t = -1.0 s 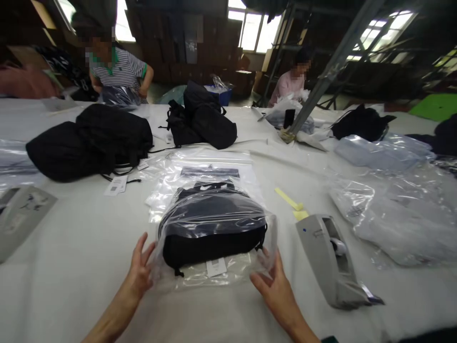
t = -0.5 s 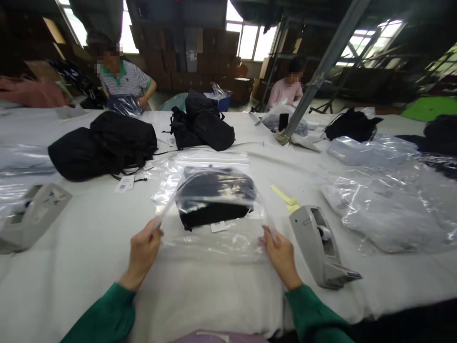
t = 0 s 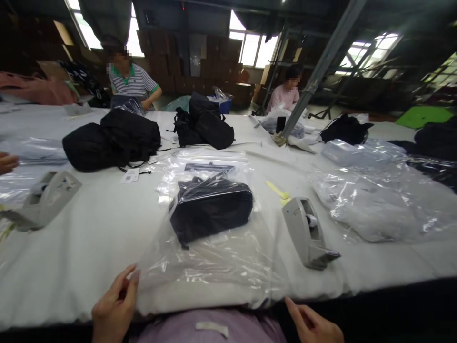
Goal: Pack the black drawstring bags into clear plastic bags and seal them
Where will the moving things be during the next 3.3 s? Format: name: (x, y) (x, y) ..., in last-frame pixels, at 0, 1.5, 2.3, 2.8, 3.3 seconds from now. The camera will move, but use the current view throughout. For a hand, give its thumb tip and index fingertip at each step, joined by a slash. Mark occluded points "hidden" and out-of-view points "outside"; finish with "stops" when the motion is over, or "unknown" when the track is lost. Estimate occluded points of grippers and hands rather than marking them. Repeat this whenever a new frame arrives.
clear plastic bag: (211, 238) (210, 239) (211, 228) (214, 217) (216, 207)
left hand: (136, 271)/(132, 262) (208, 232)/(209, 233) (222, 237)/(223, 240) unknown
right hand: (285, 294)/(286, 305) (253, 303)/(234, 291) (221, 260)/(207, 249) unknown

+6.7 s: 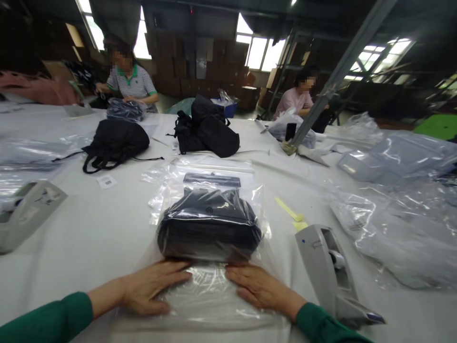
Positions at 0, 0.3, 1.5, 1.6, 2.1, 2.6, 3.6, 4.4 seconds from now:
black drawstring bag: (209, 227) (209, 227) (209, 227) (209, 227) (209, 227) (209, 227) (199, 228) (200, 229)
clear plastic bag: (209, 255) (211, 254) (212, 233) (212, 230) (212, 229) (210, 232) (209, 241) (210, 243)
left hand: (170, 303)/(191, 271) (184, 303)/(201, 268) (163, 225)/(163, 230) (162, 226)/(162, 231) (161, 226)/(157, 232) (163, 225)/(159, 231) (200, 230)/(206, 217) (199, 229)/(206, 219)
right hand: (239, 289)/(225, 272) (255, 334)/(232, 299) (265, 232)/(267, 235) (266, 233)/(268, 233) (272, 228)/(283, 232) (259, 240)/(257, 226) (384, 296)/(368, 301) outside

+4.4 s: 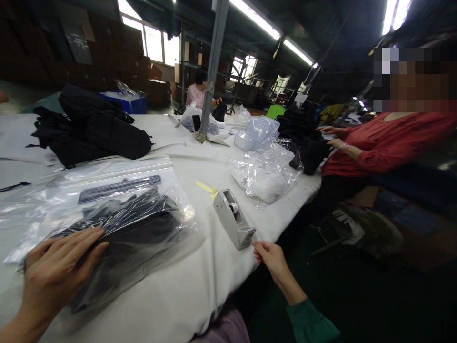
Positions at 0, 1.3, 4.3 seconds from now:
black drawstring bag: (114, 243) (124, 239) hidden
clear plastic bag: (121, 250) (105, 250) hidden
piece of clear tape: (253, 243) (134, 218) hidden
right hand: (253, 243)/(254, 251) (147, 218)/(156, 217) (245, 240)/(246, 244)

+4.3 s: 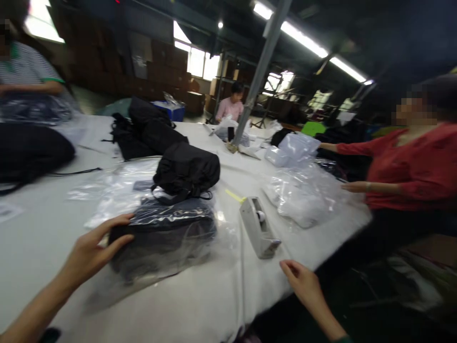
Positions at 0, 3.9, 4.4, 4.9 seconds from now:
yellow label backing strip: (233, 195) hidden hidden (245, 236)
right hand: (281, 262)/(281, 267) (227, 193)/(226, 191) unknown

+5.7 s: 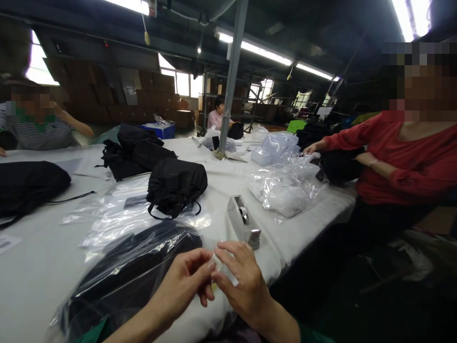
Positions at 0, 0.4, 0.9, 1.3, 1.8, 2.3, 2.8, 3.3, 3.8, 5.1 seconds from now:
black drawstring bag: (129, 281) (129, 281) (129, 281) (129, 281) (129, 281) (129, 281) (129, 281) (129, 281) (141, 258) (145, 252)
clear plastic bag: (129, 283) (129, 283) (129, 283) (129, 283) (129, 283) (129, 283) (129, 283) (129, 283) (139, 263) (143, 250)
yellow label backing strip: (214, 276) (217, 262) (231, 263) (231, 243) (235, 247) stops
white barcode sticker: hidden hidden (241, 263) (254, 243) (237, 262) (207, 261) (180, 250) (167, 238) (154, 220) (137, 233)
left hand: (219, 260)/(219, 269) (217, 262)/(215, 276) (226, 264)/(223, 277) (234, 243)/(232, 242) (223, 240)/(229, 255) (203, 250)/(194, 239) (172, 240)/(167, 232) (104, 230)/(112, 225) (134, 261)/(150, 239) (115, 256)/(131, 236)
right hand: (217, 272)/(214, 253) (218, 267)/(210, 274) (246, 247)/(244, 266) (262, 245)/(258, 241) (240, 253)/(231, 254) (226, 254)/(216, 250) (184, 242)/(188, 249) (169, 229)/(175, 238) (154, 211)/(162, 219) (139, 228)/(143, 230)

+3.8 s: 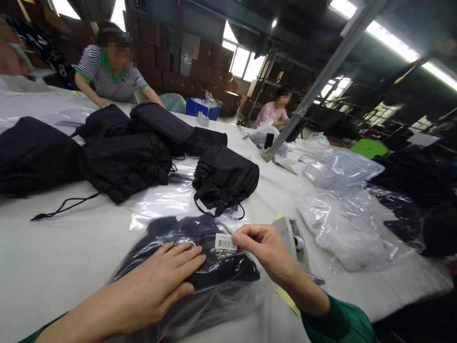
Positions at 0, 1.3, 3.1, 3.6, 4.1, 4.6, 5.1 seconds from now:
black drawstring bag: (189, 267) (194, 260) (142, 201) hidden hidden hidden hidden
clear plastic bag: (189, 276) (193, 259) (139, 200) hidden hidden hidden hidden
white barcode sticker: (226, 242) (185, 229) (145, 176) hidden hidden hidden hidden
left hand: (191, 283)/(208, 256) (171, 262)/(185, 238) (74, 195)/(86, 209) outside (116, 214)/(131, 213) (185, 173)/(182, 179) (213, 157)/(212, 161)
right hand: (229, 231)/(233, 242) (187, 223)/(193, 229) unknown

